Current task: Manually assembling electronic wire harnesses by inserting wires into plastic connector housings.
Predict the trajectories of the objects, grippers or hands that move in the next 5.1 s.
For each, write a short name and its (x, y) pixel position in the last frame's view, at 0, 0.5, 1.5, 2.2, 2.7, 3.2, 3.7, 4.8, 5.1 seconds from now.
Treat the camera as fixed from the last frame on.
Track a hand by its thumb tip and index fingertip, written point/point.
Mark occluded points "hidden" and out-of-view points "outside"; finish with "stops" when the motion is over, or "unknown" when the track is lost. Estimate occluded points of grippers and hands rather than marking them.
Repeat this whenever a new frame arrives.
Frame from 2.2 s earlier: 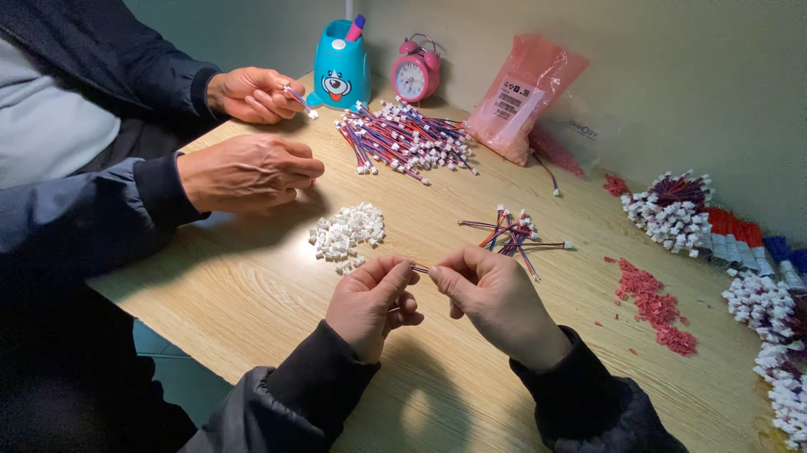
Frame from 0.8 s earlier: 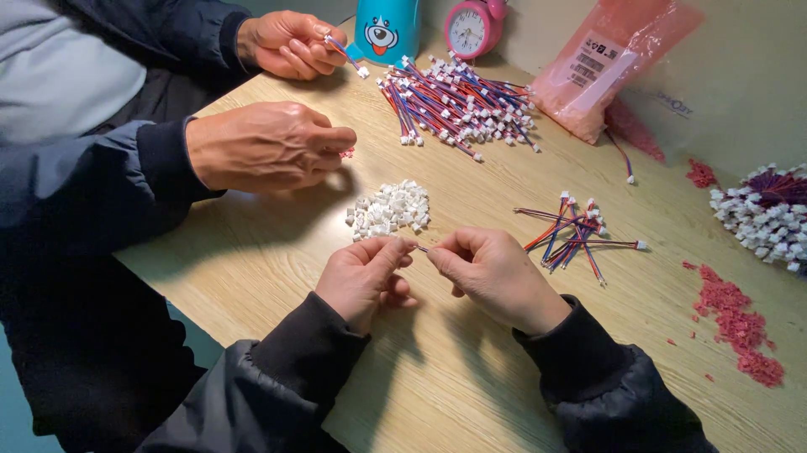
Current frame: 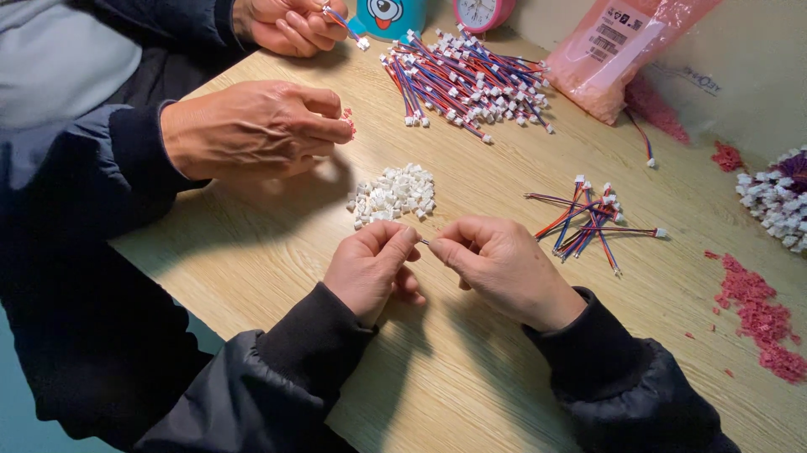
red, blue and black wire harness: (426, 243) (430, 250) (445, 243) (440, 254) (439, 255) (437, 255) (433, 253) stops
left hand: (416, 228)/(421, 238) (428, 239)/(425, 250) (400, 248)/(390, 249) (421, 256)/(427, 239) (418, 254)/(426, 238) (421, 256)/(428, 241) (424, 256)/(429, 243) (422, 245)/(421, 227) (421, 242)/(419, 221)
right hand: (438, 249)/(434, 255) (443, 252)/(440, 255) (457, 247)/(451, 248) (454, 257)/(451, 261) (445, 260)/(448, 266) (446, 259)/(449, 265) (438, 257)/(442, 263) (449, 242)/(436, 237) (441, 261)/(433, 255)

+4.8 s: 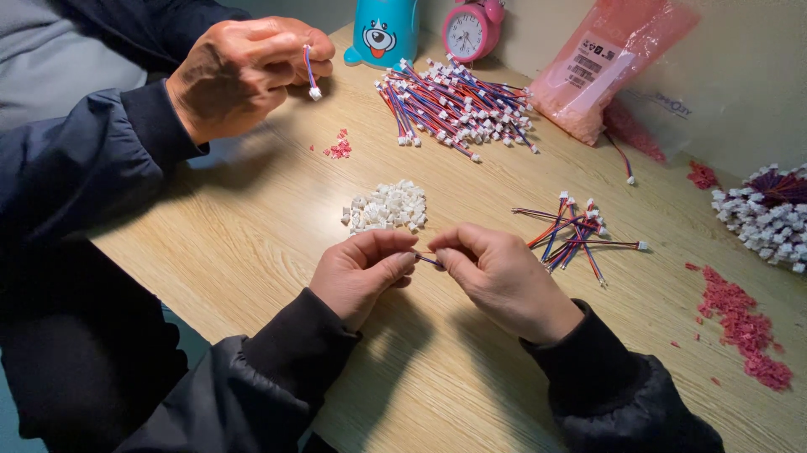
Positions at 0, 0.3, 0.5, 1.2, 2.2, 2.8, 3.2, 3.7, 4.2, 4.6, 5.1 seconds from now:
red, blue and black wire harness: (430, 260) (425, 258) (426, 255) (419, 254) (419, 249) (418, 248) (419, 249) (419, 248) (418, 252) (416, 254) (279, 147)
small white connector housing: (415, 254) (415, 253) (408, 250) (408, 251) (404, 251) (402, 249) (402, 249) (402, 249) (406, 251) (408, 252) (218, 162)
left hand: (414, 256)/(413, 239) (413, 253)/(411, 233) (405, 250)/(403, 238) (406, 252)/(404, 239) (405, 252)/(401, 237) (403, 249)/(399, 234) (403, 249)/(401, 235) (404, 249)/(401, 234) (404, 250)/(402, 233) (403, 252)/(403, 233) (217, 161)/(209, 146)
right hand: (440, 251)/(427, 246) (432, 270)/(425, 265) (421, 269)/(414, 245) (414, 259)/(411, 256) (421, 257)/(432, 263) (423, 251)/(428, 252) (422, 253)/(433, 255) (422, 252)/(434, 256) (425, 251)/(436, 256) (415, 255)/(432, 261) (563, 188)/(554, 176)

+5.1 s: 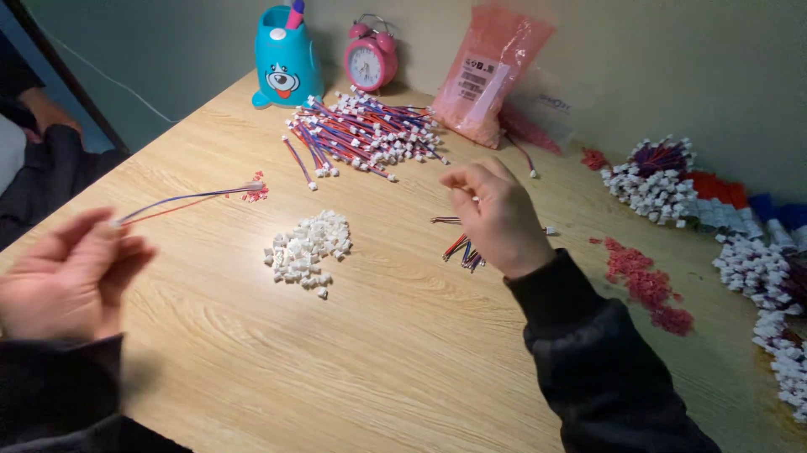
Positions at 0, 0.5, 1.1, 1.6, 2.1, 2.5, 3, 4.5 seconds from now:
red, blue and black wire harness: (187, 199) (174, 256) (167, 259) stops
small white connector housing: (115, 225) (129, 289) (120, 292) stops
red, blue and black wire harness: hidden (489, 222) (446, 294) (434, 291) (381, 302) (372, 283) (372, 287) (366, 310)
left hand: (118, 224)/(107, 211) (125, 278)/(112, 257) (463, 304)/(455, 281) (391, 301)/(394, 316) (371, 302)/(374, 307) (363, 291)/(365, 284) (363, 289)/(367, 284) (357, 304)/(362, 303)
right hand: (454, 190)/(444, 181) (499, 225)/(484, 224) (467, 299)/(452, 248) (481, 276)/(475, 250) (383, 298)/(383, 298) (388, 284)/(388, 292) (386, 285)/(386, 293) (369, 309)/(368, 317)

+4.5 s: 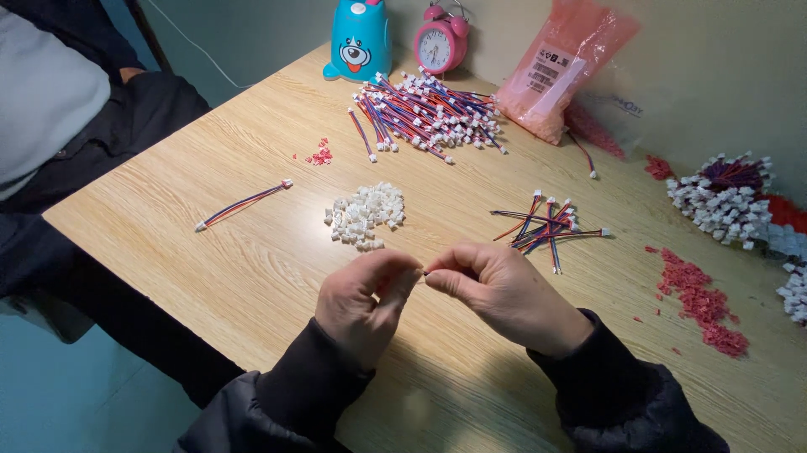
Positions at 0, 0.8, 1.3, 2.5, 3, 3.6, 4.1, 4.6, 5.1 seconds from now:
red, blue and black wire harness: (424, 274) (423, 285) (424, 279) (432, 269) (431, 276) (427, 271) (424, 257) stops
small white connector housing: hidden hidden (386, 256) (418, 261) (423, 269) (416, 261) (410, 255) (414, 257) (415, 260)
left hand: (417, 267)/(422, 266) (377, 263)/(373, 251) (392, 265)/(389, 251) (413, 257)/(420, 254) (419, 267)/(421, 258) (420, 263)/(420, 255) (406, 250)/(412, 249) (409, 252)/(416, 250) (417, 257)/(419, 253)
right hand: (426, 274)/(424, 282) (426, 283)/(422, 286) (430, 281)/(427, 282) (437, 272)/(440, 274) (436, 276)/(445, 282) (430, 269)/(436, 275) (426, 272)/(429, 272) (433, 261)/(446, 270) (431, 261)/(447, 273)

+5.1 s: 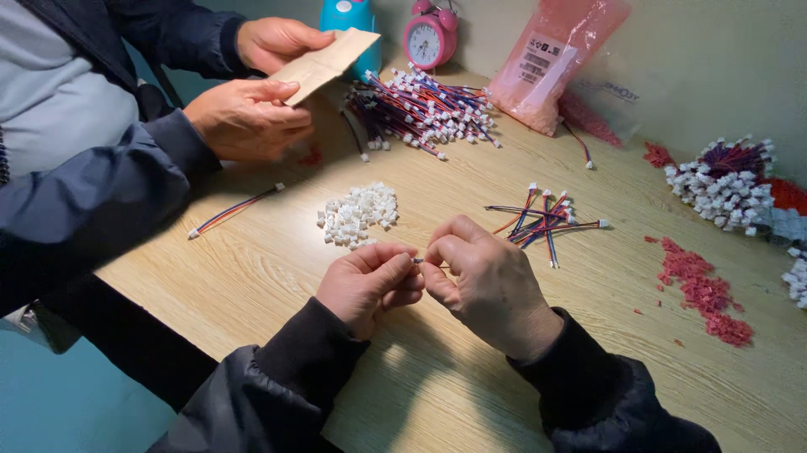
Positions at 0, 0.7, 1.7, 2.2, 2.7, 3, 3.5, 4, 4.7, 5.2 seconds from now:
red, blue and black wire harness: (420, 260) (234, 203) (252, 234) stops
small white connector housing: (411, 260) (188, 216) (211, 259) stops
red, blue and black wire harness: hidden hidden (557, 209) (512, 242) (471, 243) (442, 253) (430, 248) (427, 242) (424, 244) (420, 258)
left hand: (412, 258)/(415, 253) (188, 214)/(183, 207) (450, 275)/(460, 260) (493, 249)/(494, 251) (428, 252)/(431, 248) (432, 255)/(435, 254) (420, 249)/(420, 243) (417, 242)/(420, 245) (416, 244)/(422, 249) (410, 250)/(415, 253)
right hand: (425, 262)/(441, 274) (576, 238)/(572, 237) (570, 213)/(571, 212) (520, 256)/(521, 218) (521, 234)/(520, 227) (445, 250)/(444, 244) (447, 252)/(446, 260) (442, 242)/(437, 247) (436, 244)/(432, 251) (429, 259)/(424, 264)

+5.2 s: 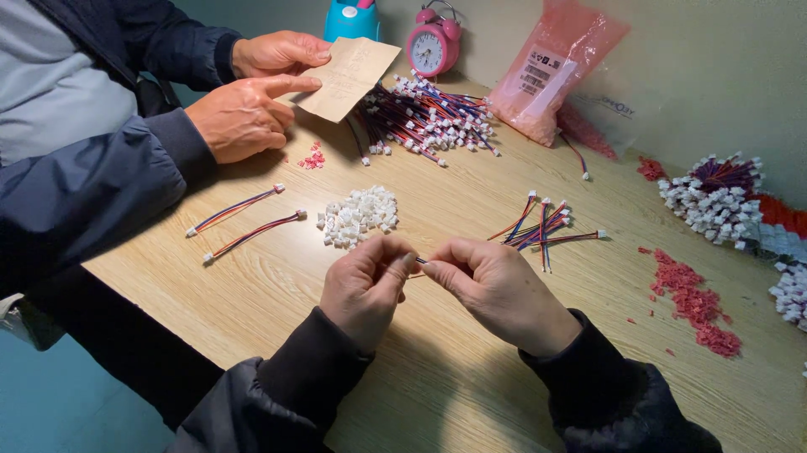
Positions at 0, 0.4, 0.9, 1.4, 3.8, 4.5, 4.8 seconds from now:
red, blue and black wire harness: (421, 263) (407, 296) (408, 300) (413, 295) hidden (416, 263) (416, 261)
left hand: (411, 255)/(417, 258) (315, 256)/(316, 245) (337, 240)/(328, 244) (330, 240)/(323, 244) (402, 247)/(409, 234) (409, 257)/(416, 250) (407, 257)/(414, 251)
right hand: (430, 264)/(425, 269) (412, 294)/(412, 301) (410, 295)/(418, 311) (412, 290)/(422, 306) (361, 404)/(398, 427) (412, 257)/(419, 278) (417, 257)/(421, 275)

